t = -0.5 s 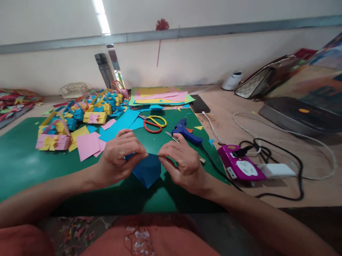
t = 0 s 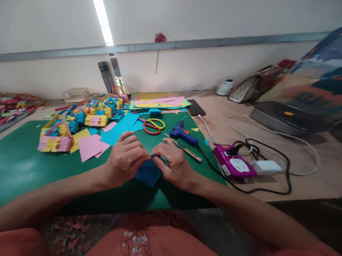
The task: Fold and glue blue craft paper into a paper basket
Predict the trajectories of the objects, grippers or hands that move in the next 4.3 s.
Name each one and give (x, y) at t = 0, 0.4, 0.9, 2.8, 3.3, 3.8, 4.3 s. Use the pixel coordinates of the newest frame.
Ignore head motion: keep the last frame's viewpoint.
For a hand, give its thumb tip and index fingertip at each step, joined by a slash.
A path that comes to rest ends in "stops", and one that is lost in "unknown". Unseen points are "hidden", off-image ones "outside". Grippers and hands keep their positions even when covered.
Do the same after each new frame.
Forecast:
folded blue paper: (149, 172) (146, 167) (144, 155) (141, 146) stops
blue hot glue gun: (182, 133) (182, 133) (177, 132) hidden (182, 158) (178, 160) (175, 160)
left hand: (149, 154)/(145, 160) (143, 153)/(141, 159) (143, 147)/(141, 146) (136, 138)/(139, 141) (136, 140)/(138, 146) stops
right hand: (153, 156)/(152, 160) (154, 156)/(152, 160) (178, 134)/(177, 132) unknown

